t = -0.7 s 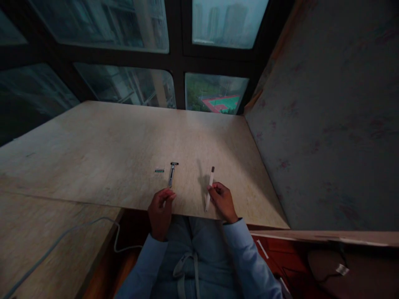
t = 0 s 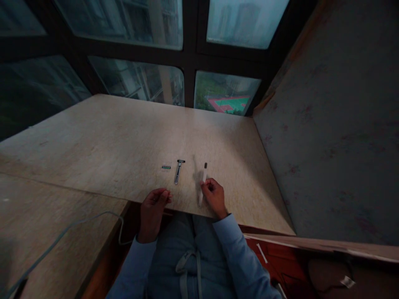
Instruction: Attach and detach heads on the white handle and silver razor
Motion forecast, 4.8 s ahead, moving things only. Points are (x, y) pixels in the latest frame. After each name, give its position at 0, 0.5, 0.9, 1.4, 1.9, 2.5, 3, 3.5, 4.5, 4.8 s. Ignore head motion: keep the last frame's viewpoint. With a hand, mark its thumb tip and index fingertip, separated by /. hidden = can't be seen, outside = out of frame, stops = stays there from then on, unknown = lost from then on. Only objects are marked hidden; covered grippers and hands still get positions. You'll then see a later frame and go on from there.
left hand: (168, 191)/(165, 191) (167, 197)/(162, 192) (161, 196)/(157, 192) (161, 195)/(158, 189) (162, 192)/(158, 187) (162, 192)/(157, 188) (160, 200)/(156, 195) (151, 214)/(146, 206) (154, 207)/(152, 203) (147, 208)/(150, 207)

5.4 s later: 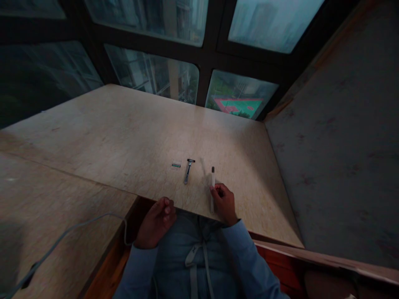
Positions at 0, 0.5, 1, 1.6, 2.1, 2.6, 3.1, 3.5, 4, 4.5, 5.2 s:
white toothbrush with dark bristles: (213, 189) (204, 186) (184, 179) (158, 176) (153, 171) (159, 172) (164, 173) stops
left hand: (166, 204)/(166, 205) (174, 198)/(173, 206) (182, 196)/(178, 200) (153, 183)/(154, 185) (152, 177)/(151, 173) (157, 178)/(156, 175) (160, 181)/(160, 178) (164, 179)/(162, 177) (199, 184)/(194, 193) (201, 184)/(196, 192) (203, 185)/(201, 192)
right hand: (211, 188)/(212, 192) (203, 183)/(204, 189) (180, 179)/(184, 185) (212, 166)/(211, 171) (206, 172)/(206, 178) (206, 173)/(205, 178) (205, 173)/(205, 178) (206, 173)/(205, 178) (203, 178)/(198, 181) (201, 182)/(200, 184) (203, 184)/(201, 185)

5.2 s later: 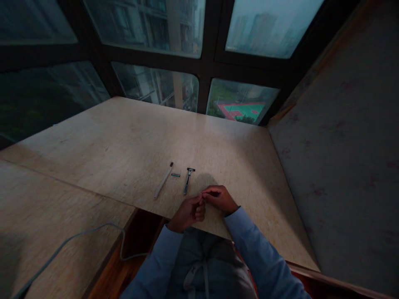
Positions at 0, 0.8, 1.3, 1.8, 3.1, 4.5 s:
left hand: (203, 195)/(201, 204) (210, 196)/(206, 206) (209, 194)/(206, 205) (210, 191)/(211, 205) (214, 194)/(213, 213) (213, 195)/(214, 215)
right hand: (203, 195)/(201, 196) (209, 197)/(208, 199) (209, 196)/(207, 196) (210, 196)/(210, 194) (214, 198)/(214, 199) (214, 198)/(213, 201)

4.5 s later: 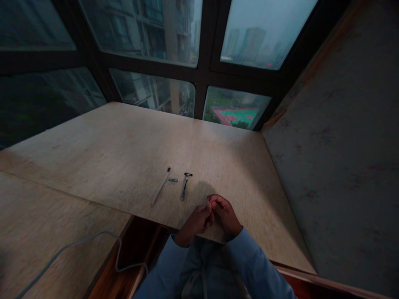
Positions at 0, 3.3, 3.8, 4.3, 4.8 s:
left hand: (211, 200)/(212, 221) (192, 211)/(191, 222) (183, 204)/(183, 214) (180, 202)/(179, 208) (169, 195)/(170, 206)
right hand: (212, 203)/(211, 206) (204, 225)/(209, 236) (204, 223)/(204, 235) (202, 229)/(205, 237) (198, 245)/(195, 238)

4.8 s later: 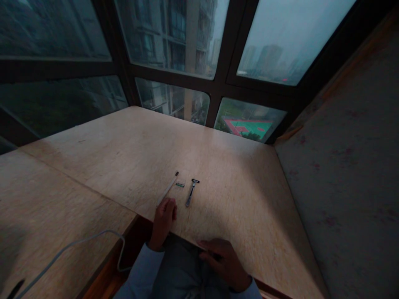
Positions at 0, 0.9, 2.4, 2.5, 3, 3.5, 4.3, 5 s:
silver and black razor: (191, 193) (191, 193) (221, 197) (220, 197) (219, 196) (216, 193) (215, 198) (211, 196)
left hand: (175, 199)/(175, 210) (180, 205)/(181, 210) (203, 201)/(199, 209) (206, 197)/(203, 206) (215, 198)/(215, 202) (214, 199)/(211, 198) (218, 203)/(216, 193) (214, 199)/(212, 190)
right hand: (199, 257)/(197, 250) (198, 203)/(199, 205) (223, 195)/(218, 195) (222, 195)/(218, 195) (221, 194)/(217, 191) (229, 189)/(224, 186) (225, 192)/(222, 195) (221, 194)/(219, 190)

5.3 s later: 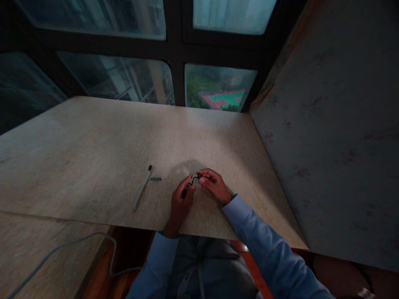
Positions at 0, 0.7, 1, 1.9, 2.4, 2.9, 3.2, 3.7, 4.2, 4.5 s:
silver and black razor: (190, 183) (193, 188) (192, 189) (192, 191) stops
left hand: (194, 187)/(192, 176) (194, 181)/(194, 197) stops
right hand: (199, 179)/(198, 175) (199, 182)/(196, 178) (198, 183)/(195, 177) (199, 187)/(194, 181) (199, 186)/(194, 179) (200, 189)/(198, 181) (201, 188)/(198, 181) (202, 189)/(198, 181) (203, 187)/(199, 180) (204, 184)/(200, 177)

